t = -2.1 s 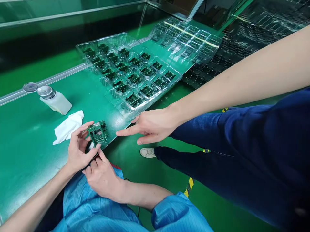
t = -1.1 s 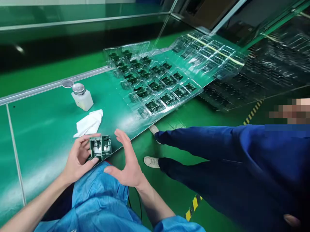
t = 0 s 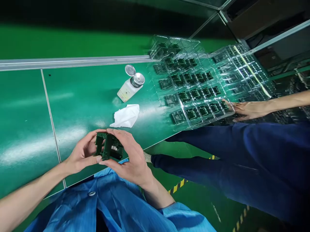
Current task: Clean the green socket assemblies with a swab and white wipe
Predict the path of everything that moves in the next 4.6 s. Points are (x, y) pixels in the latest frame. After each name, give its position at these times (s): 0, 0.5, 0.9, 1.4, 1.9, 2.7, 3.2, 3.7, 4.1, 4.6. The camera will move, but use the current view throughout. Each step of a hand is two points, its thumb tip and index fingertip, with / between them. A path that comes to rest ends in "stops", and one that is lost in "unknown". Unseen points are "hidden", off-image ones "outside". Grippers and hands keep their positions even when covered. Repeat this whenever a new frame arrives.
green socket assembly: (109, 146) (106, 146) (106, 141) (86, 130) (78, 126) (78, 128) (80, 130) (80, 128) (80, 127) (78, 145)
white wipe: (126, 116) (126, 116) (126, 116) (116, 128) (67, 149) (71, 149) (93, 171) (76, 151) (125, 147) (92, 136)
left hand: (103, 157)/(107, 131) (95, 152)/(104, 130) (99, 151)/(101, 126) (89, 140)/(75, 124) (86, 150)/(64, 126) (78, 141)/(67, 126) (90, 142)/(67, 125) unknown
right hand: (99, 157)/(108, 131) (93, 157)/(106, 127) (99, 152)/(107, 126) (124, 128)/(117, 125) (81, 147)/(72, 144) (81, 153)/(73, 153) (105, 173)/(98, 175) (86, 149)/(76, 145) (130, 149)/(129, 143) (88, 147)/(86, 148)

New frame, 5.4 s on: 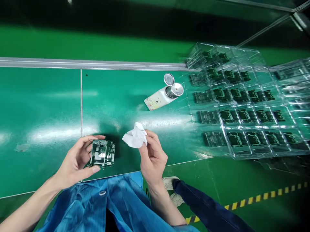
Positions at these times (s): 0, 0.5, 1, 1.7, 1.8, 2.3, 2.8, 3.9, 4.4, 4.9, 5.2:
green socket assembly: (103, 153) (105, 151) (108, 158) (107, 158) (107, 158) (107, 160) (107, 161) (104, 161) (106, 156) (104, 158) (104, 157)
white wipe: (135, 136) (132, 128) stops
left hand: (100, 162)/(100, 139) (101, 162)/(99, 137) (105, 168)/(105, 141) (105, 169)/(104, 142) (103, 170)/(104, 141) (102, 148)/(104, 144) (109, 153)/(105, 147) (95, 146)/(103, 139) (87, 151)/(95, 142) (88, 150)/(94, 141) (96, 160)/(96, 140)
right hand: (140, 140)/(136, 134) (134, 150)/(147, 129) (104, 168)/(111, 140) (109, 169)/(112, 141) (107, 169)/(112, 141) (103, 170)/(109, 146) (104, 173)/(109, 149) (102, 169)/(105, 151) (109, 168)/(116, 139) (107, 169)/(113, 143) (106, 169)/(111, 146)

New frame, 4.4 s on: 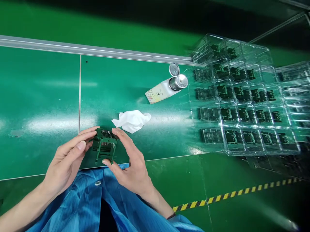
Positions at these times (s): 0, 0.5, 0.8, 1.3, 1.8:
green socket assembly: (105, 145) (102, 146) (102, 145) (103, 148) (105, 163)
left hand: (85, 139)/(94, 131) (86, 138)/(93, 130) (94, 148)/(95, 129) (97, 155)/(96, 134) (95, 169)/(107, 136)
right hand: (107, 157)/(115, 129) (105, 158)/(112, 132) (104, 158)/(110, 134) (99, 167)/(115, 129) (117, 163)/(133, 173)

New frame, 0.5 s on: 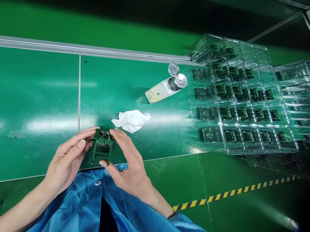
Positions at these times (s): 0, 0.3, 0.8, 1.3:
green socket assembly: (102, 146) (102, 145) (103, 148) (105, 163)
left hand: (86, 138)/(93, 130) (94, 148)/(95, 129) (97, 155)/(96, 134) (95, 169)/(107, 136)
right hand: (105, 158)/(112, 132) (104, 158)/(110, 134) (99, 167)/(115, 129) (117, 163)/(133, 173)

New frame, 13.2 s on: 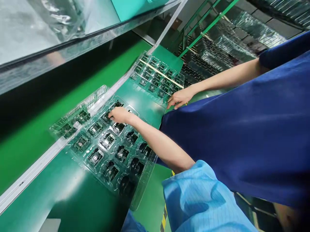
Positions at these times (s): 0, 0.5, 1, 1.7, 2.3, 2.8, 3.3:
green socket assembly: (108, 117) (111, 116) (91, 204) outside outside hidden hidden
right hand: (111, 118)/(110, 118) (112, 122)/(110, 123) (111, 218)/(100, 211) unknown

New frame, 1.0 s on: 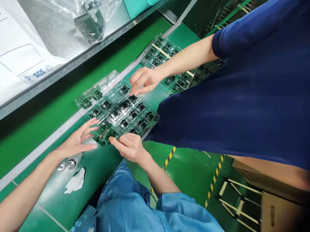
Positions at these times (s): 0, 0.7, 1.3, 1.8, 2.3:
green socket assembly: (106, 133) (116, 156) (120, 160) hidden hidden
left hand: (97, 144)/(96, 118) (115, 171)/(117, 149) (109, 169)/(120, 155) unknown

